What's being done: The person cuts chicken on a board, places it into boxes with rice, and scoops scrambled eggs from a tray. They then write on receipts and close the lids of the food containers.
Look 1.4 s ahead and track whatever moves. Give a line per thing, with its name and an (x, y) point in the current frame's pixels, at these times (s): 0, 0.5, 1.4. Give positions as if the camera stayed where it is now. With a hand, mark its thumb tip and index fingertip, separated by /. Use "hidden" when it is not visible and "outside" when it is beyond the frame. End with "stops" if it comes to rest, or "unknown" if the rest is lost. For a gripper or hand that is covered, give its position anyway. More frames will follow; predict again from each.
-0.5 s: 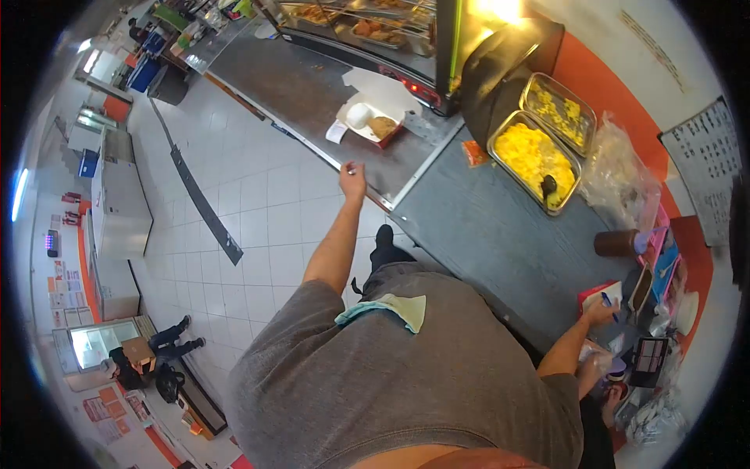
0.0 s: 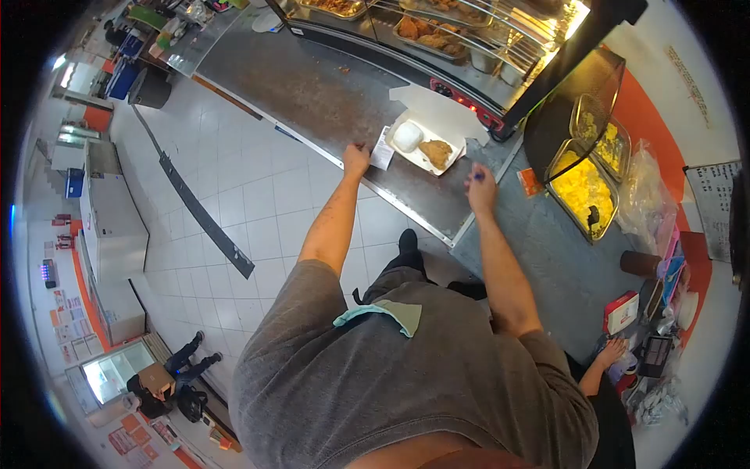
open takeout box with rice and chicken: (424, 143) (457, 172) (544, 262)
white paper receipt: (383, 148) (388, 156) (510, 237)
blue pen: (478, 177) (488, 205) (567, 284)
left hand: (365, 147)/(360, 145) (378, 160)/(374, 154) (499, 240)/(509, 234)
right hand: (474, 170)/(476, 169) (491, 205)/(492, 199) (567, 275)/(565, 276)

